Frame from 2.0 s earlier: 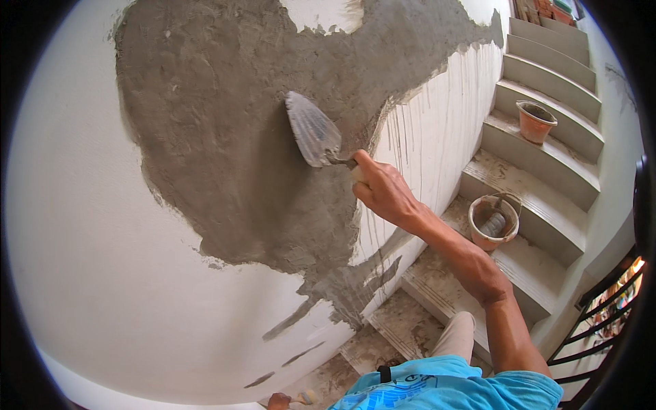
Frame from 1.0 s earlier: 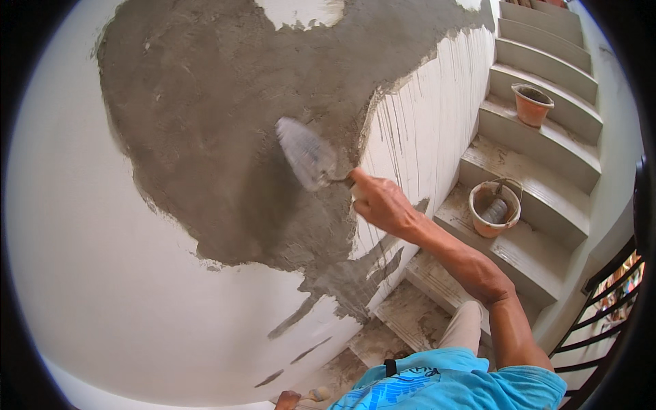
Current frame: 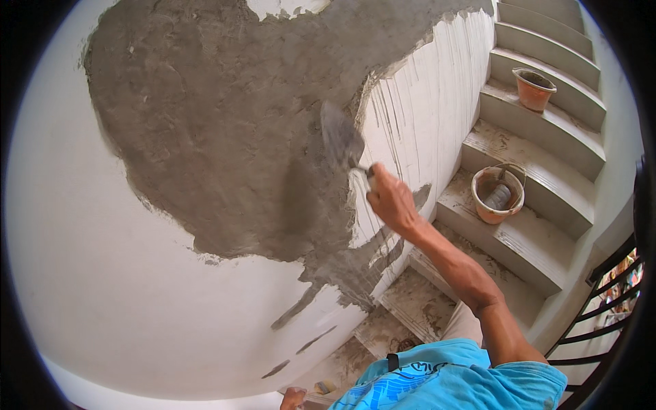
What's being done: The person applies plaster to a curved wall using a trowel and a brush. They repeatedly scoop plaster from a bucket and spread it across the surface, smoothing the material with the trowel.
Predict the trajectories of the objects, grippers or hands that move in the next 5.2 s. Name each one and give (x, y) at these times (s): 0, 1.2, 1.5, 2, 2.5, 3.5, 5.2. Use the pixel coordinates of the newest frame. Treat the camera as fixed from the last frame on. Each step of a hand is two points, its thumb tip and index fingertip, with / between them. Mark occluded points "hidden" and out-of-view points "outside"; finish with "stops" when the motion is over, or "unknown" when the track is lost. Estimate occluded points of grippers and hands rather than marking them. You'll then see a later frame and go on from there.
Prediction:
pointed metal trowel: (344, 143) (354, 121) (353, 127) (363, 121) (360, 123) (389, 200) (335, 178)
wooden-handled paintbrush: (319, 388) (321, 392) (322, 394) (324, 393) (318, 389) (351, 100) (298, 342)
left hand: (305, 389)/(306, 390) (307, 394)/(308, 390) (312, 396)/(314, 389) (307, 395)/(309, 394) (304, 391)/(306, 394) (345, 114)/(344, 109) (276, 358)/(284, 353)
right hand: (374, 188)/(376, 177) (385, 168)/(387, 158) (379, 173)/(382, 161) (384, 169)/(387, 158) (385, 169)/(388, 160) (402, 236)/(405, 227) (376, 202)/(374, 193)

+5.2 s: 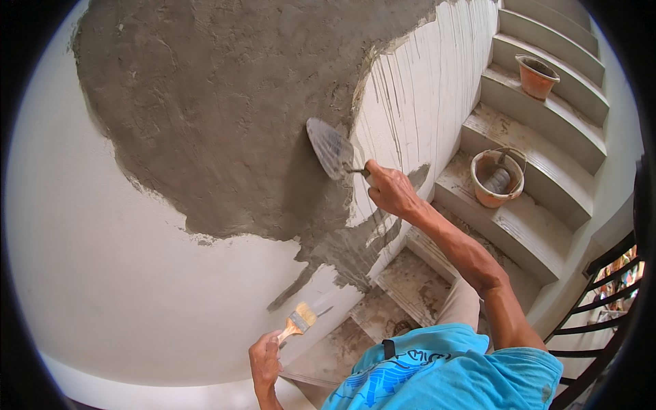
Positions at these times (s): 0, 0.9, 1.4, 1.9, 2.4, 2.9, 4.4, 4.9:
pointed metal trowel: (334, 154) (385, 64) (356, 117) (350, 152) (339, 160) (347, 137) (308, 133) (333, 209)
wooden-handled paintbrush: (295, 324) (298, 329) (305, 326) (306, 332) (307, 333) (307, 334) (312, 331) (281, 315)
left hand: (273, 340)/(281, 335) (277, 344)/(284, 340) (284, 338)/(290, 336) (286, 344)/(292, 340) (287, 345)/(293, 342) (287, 346)/(294, 343) (293, 341)/(300, 337) (263, 341)/(270, 335)
right hand: (376, 179)/(374, 170) (408, 106)/(407, 97) (392, 148)/(392, 138) (377, 188)/(382, 179) (373, 190)/(375, 182) (378, 175)/(380, 166) (358, 165)/(356, 153) (376, 218)/(375, 212)

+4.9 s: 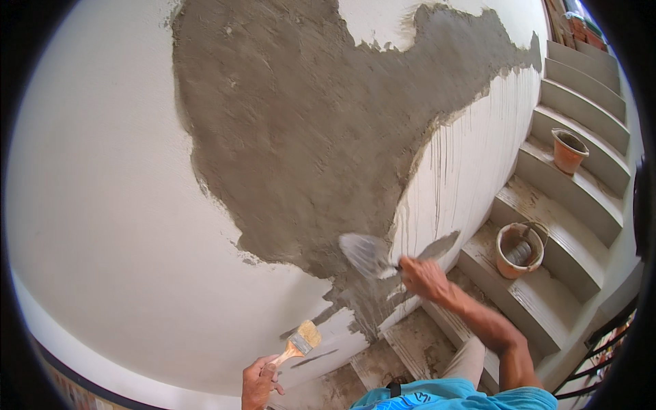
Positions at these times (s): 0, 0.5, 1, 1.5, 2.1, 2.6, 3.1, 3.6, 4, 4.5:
pointed metal trowel: (370, 257) (440, 306) (479, 322) (483, 328) (485, 325) (473, 314) (441, 302) (441, 270) (384, 85) outside
wooden-handled paintbrush: (297, 344) (403, 292) (503, 247) (507, 246) (511, 245) (476, 230) outside (262, 45) (220, 266) outside
left hand: (274, 364)/(281, 360) (378, 305)/(379, 303) (494, 246)/(490, 250) (502, 251)/(500, 249) (498, 248)/(500, 251) (445, 234)/(449, 237) outside (230, 81)/(257, 52) (180, 303)/(180, 288) (132, 0)/outside
right hand: (408, 273)/(408, 268) (440, 335)/(439, 334) (465, 350)/(467, 348) (471, 355)/(473, 352) (472, 353)/(473, 351) (466, 347)/(467, 343) (443, 341)/(443, 335) (451, 313)/(450, 307) (450, 116)/(445, 95) (395, 45)/(399, 28)

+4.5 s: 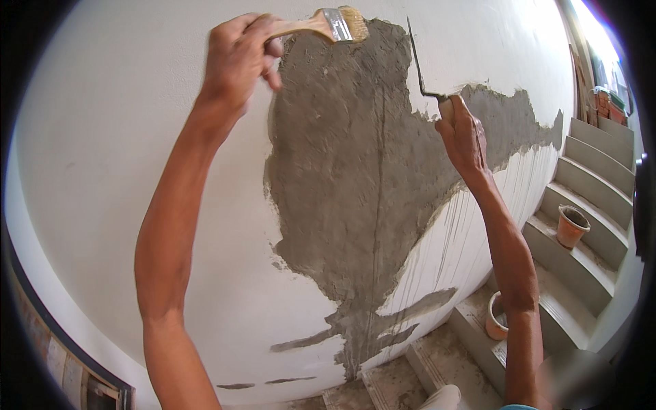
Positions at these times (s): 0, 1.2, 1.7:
pointed metal trowel: (419, 72) (354, 123) (348, 120)
wooden-handled paintbrush: (326, 25) (199, 304) (212, 272)
left hand: (277, 18)/(288, 24) (154, 320)/(165, 317) (157, 294)/(173, 289)
right hand: (442, 121)/(447, 107) (418, 152)/(410, 136) (411, 150)/(405, 138)

